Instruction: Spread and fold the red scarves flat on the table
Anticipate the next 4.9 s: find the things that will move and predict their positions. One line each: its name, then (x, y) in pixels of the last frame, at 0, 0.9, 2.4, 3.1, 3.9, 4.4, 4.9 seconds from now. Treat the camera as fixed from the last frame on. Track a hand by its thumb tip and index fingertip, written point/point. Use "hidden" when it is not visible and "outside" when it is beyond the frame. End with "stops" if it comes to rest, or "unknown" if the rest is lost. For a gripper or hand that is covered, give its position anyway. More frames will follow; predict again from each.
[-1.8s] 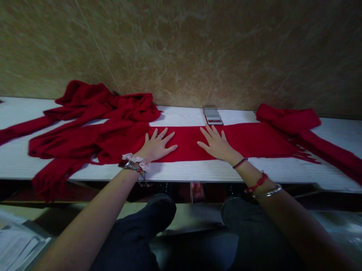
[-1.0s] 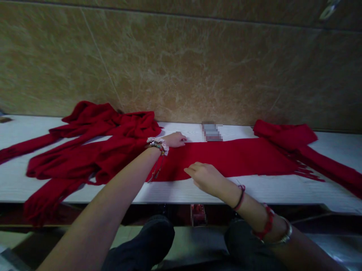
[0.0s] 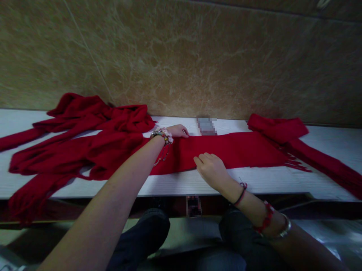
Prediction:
red fringed scarf: (182, 154) (205, 152) (201, 158) (201, 158) (206, 166) (206, 149) (193, 150)
left hand: (187, 137)/(188, 138) (242, 111)/(243, 110) (231, 133)/(231, 132) (230, 134)/(229, 132) (250, 155)/(251, 145) (242, 172)/(246, 163) (227, 179)/(227, 166)
right hand: (198, 162)/(196, 164) (280, 141)/(272, 140) (245, 138)/(245, 134) (263, 134)/(260, 124) (261, 143)/(256, 136) (256, 155)/(252, 146) (239, 147)/(237, 139)

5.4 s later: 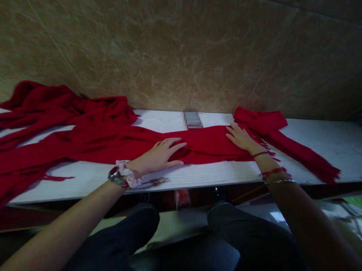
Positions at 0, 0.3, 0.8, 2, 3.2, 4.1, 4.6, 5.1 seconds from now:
red fringed scarf: (170, 142) (166, 149) (166, 150) (168, 149) (165, 147) (165, 152) stops
left hand: (181, 161)/(185, 144) (158, 150)/(158, 137) (155, 148)/(159, 133) (157, 160)/(159, 160) (170, 172)/(176, 169) (128, 168)/(118, 170) (125, 160)/(133, 160) (119, 165)/(131, 167)
right hand: (227, 134)/(225, 127) (199, 157)/(193, 145) (203, 154)/(195, 148) (202, 159)/(193, 160) (202, 162)/(193, 163) (202, 162)/(193, 162) (204, 158)/(194, 157) (207, 159)/(195, 158)

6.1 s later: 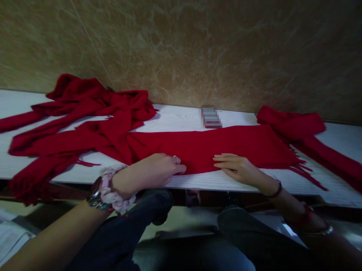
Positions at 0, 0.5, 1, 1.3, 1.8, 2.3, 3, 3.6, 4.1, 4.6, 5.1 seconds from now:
red fringed scarf: (181, 148) (187, 149) (187, 149) (187, 149) (187, 149) (187, 149) (187, 149) (183, 137) (187, 136) (187, 134) (189, 133)
left hand: (172, 173)/(180, 175) (191, 155)/(191, 142) (200, 143)/(197, 133) (199, 143)/(198, 133) (196, 138)/(197, 129) (199, 145)/(201, 135) (201, 145)/(198, 131) (199, 162)/(200, 155) (198, 153)/(207, 150) (201, 150)/(202, 148) (201, 151)/(201, 146)
right hand: (222, 168)/(212, 168) (214, 160)/(207, 148) (214, 140)/(214, 130) (228, 139)/(227, 131) (243, 134)/(243, 128) (237, 137)/(234, 130) (207, 144)/(205, 134) (216, 160)/(208, 154) (230, 157)/(222, 152) (232, 153)/(225, 148) (230, 152)/(226, 151)

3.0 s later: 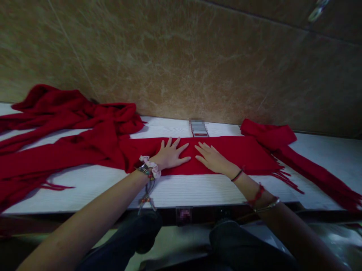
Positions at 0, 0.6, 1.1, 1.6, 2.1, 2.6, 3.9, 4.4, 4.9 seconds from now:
red fringed scarf: (178, 156) (172, 151) (176, 150) (176, 148) (178, 147) (179, 146) (179, 146) (175, 153) (175, 153)
left hand: (190, 158)/(187, 144) (189, 177)/(189, 169) (188, 167)/(196, 164) (190, 164)/(192, 161) (190, 164)/(190, 159) (189, 162)/(192, 160) (189, 165)/(190, 162) (183, 167)/(189, 153) (182, 135)/(179, 132)
right hand: (196, 157)/(195, 146) (205, 173)/(198, 167) (218, 169)/(211, 165) (220, 165)/(213, 160) (219, 164)/(214, 163) (215, 160)/(212, 160) (214, 164)/(211, 162) (221, 157)/(218, 148) (191, 128)/(200, 119)

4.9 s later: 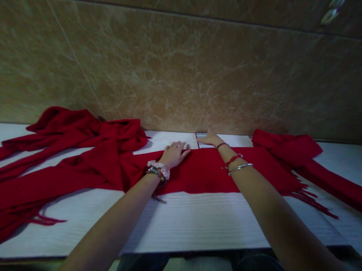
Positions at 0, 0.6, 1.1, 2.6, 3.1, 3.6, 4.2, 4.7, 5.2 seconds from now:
red fringed scarf: (182, 171) (182, 171) (182, 171) (180, 157) (182, 156) (182, 155) (183, 155) (184, 157) (185, 160)
smartphone in red case: (204, 140) (204, 123) stops
left hand: (188, 150)/(186, 145) (186, 149)/(184, 145) (185, 146)/(184, 143) (188, 174)/(191, 163) (179, 167)/(190, 163) (180, 167)/(186, 165) (181, 166)/(182, 165) (178, 174)/(188, 171) (187, 169)/(189, 162)
right hand: (198, 141)/(207, 131) (198, 125)/(214, 108) (194, 124)/(211, 110) (200, 175)/(195, 162) (210, 165)/(198, 160) (202, 170)/(202, 168) (204, 167)/(204, 168) (210, 171)/(209, 173) (210, 175)/(205, 175)

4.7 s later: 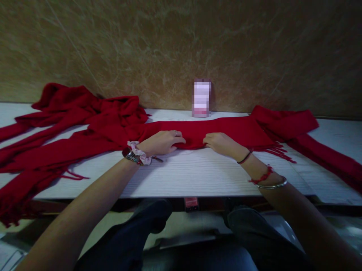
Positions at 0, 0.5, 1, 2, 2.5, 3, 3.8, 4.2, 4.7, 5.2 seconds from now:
left hand: (177, 146)/(186, 144) (185, 142)/(187, 137) (187, 142)/(189, 131) (191, 146)/(180, 131) (184, 141)/(176, 128) (185, 139)/(181, 128) (182, 137)/(180, 128) (181, 137)/(179, 128) stops
right hand: (206, 144)/(205, 146) (205, 148)/(202, 148) (204, 147)/(199, 146) (208, 136)/(208, 128) (223, 130)/(223, 124) (205, 134)/(202, 127) (196, 133)/(193, 126) (233, 123)/(233, 118) (198, 138)/(197, 129) (192, 142)/(190, 131)

